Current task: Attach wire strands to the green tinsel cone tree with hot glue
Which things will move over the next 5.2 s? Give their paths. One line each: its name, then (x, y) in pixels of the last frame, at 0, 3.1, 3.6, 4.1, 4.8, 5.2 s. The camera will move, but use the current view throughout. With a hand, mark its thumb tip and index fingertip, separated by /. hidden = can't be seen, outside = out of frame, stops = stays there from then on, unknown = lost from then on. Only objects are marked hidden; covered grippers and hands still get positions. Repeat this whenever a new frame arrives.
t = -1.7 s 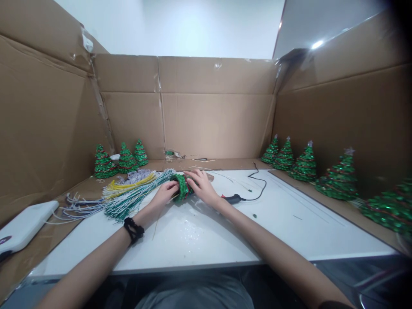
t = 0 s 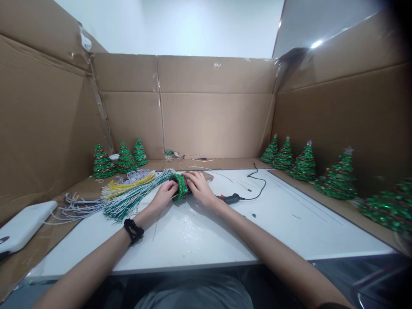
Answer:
green tinsel cone tree with wire strands: (182, 186) (195, 190) (195, 190) (195, 190) (184, 185) (184, 186)
wooden-handled awl: hidden (276, 242) (274, 269) (245, 226) (212, 187) (205, 178)
right hand: (189, 180)/(181, 174) (237, 263)/(226, 243) outside/(210, 280) (224, 243)/(219, 210) unknown

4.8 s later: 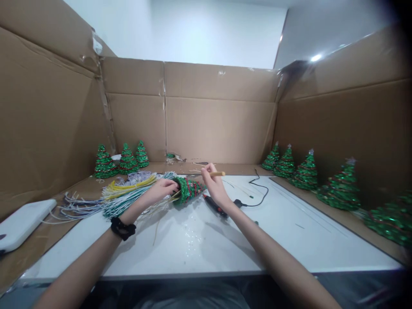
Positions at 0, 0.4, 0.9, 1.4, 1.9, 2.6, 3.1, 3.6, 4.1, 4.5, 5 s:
wooden-handled awl: (217, 192) (208, 183) (208, 182) (207, 183) (208, 182) (207, 185) (207, 186) (209, 190) stops
left hand: (180, 187)/(180, 192) (184, 188)/(182, 194) (184, 189)/(183, 194) (183, 191)/(183, 194) (185, 191)/(183, 195) (186, 190)/(184, 195) (185, 192)/(188, 192) (185, 192)/(188, 191) (182, 187)/(187, 189) stops

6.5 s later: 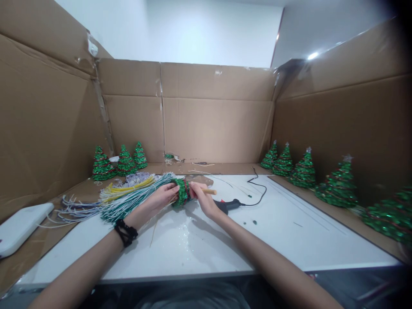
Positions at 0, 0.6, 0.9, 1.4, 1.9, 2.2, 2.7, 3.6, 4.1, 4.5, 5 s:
wooden-handled awl: (205, 191) (209, 186) (209, 181) (204, 180) (201, 183) (208, 177) (198, 170) stops
right hand: (192, 183)/(197, 196) (193, 180)/(197, 194) (195, 176)/(199, 191) (192, 178)/(197, 189) (189, 179)/(195, 193) (195, 179)/(200, 187) (188, 174)/(191, 182) stops

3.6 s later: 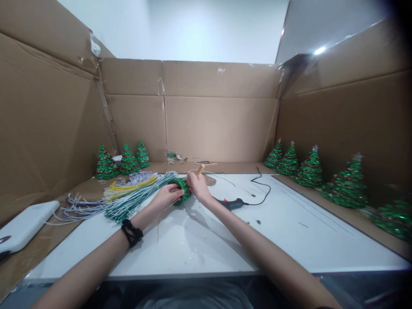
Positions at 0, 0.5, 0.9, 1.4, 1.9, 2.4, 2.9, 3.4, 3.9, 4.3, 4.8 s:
wooden-handled awl: (200, 172) (200, 172) (200, 172) (200, 172) (199, 172) (200, 173) (199, 176) (203, 177) (211, 178) (193, 180) (192, 190)
left hand: (188, 192)/(186, 191) (188, 192)/(186, 192) (188, 192)/(185, 191) (187, 191)/(185, 192) (188, 191)/(185, 191) (188, 192)/(184, 191) (186, 187)/(180, 189) (182, 185)/(175, 184) (182, 189)/(187, 182) (181, 185)/(185, 179) (180, 185)/(186, 181)
right hand: (189, 172)/(192, 182) (190, 172)/(192, 181) (189, 172)/(192, 182) (189, 172)/(192, 181) (189, 172)/(191, 182) (189, 172)/(191, 182) (188, 171)/(190, 187) (196, 169)/(194, 186) (206, 165)/(202, 182) (194, 174)/(188, 172) (189, 180)/(187, 181)

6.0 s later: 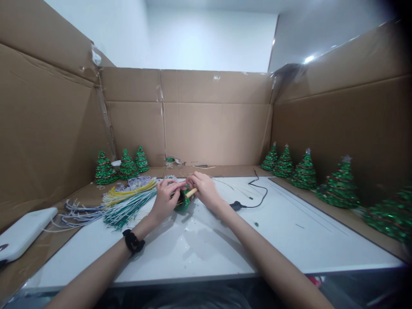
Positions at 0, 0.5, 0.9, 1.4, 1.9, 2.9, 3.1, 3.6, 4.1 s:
wooden-handled awl: (192, 192) (196, 187) (195, 180) (194, 192) (192, 191) (195, 192) (196, 189) (211, 175) (201, 179)
left hand: (178, 188)/(187, 184) (179, 187)/(187, 183) (179, 187)/(186, 189) (178, 188)/(185, 182) (178, 188)/(185, 183) (180, 190)/(191, 183) (180, 190)/(190, 184) (178, 187)/(183, 187) (177, 184)/(178, 186)
right hand: (190, 183)/(188, 186) (190, 180)/(188, 183) (191, 180)/(188, 182) (188, 185)/(185, 182) (187, 184)/(185, 176) (192, 183)/(195, 188) (196, 178)/(198, 184) (209, 165)/(211, 177) (202, 176)/(197, 175)

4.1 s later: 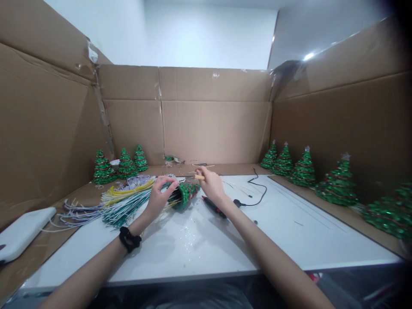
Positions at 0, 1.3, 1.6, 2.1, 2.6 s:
wooden-handled awl: (200, 178) (192, 189) (195, 188) (193, 191) (194, 185)
left hand: (176, 183)/(177, 185) (179, 187)/(187, 187) (179, 185)/(180, 188) (178, 183)/(176, 189) (182, 190)/(174, 203)
right hand: (201, 175)/(195, 174) (193, 179)/(191, 182) (193, 179)/(195, 186) (192, 184)/(193, 189) (194, 180)/(193, 185)

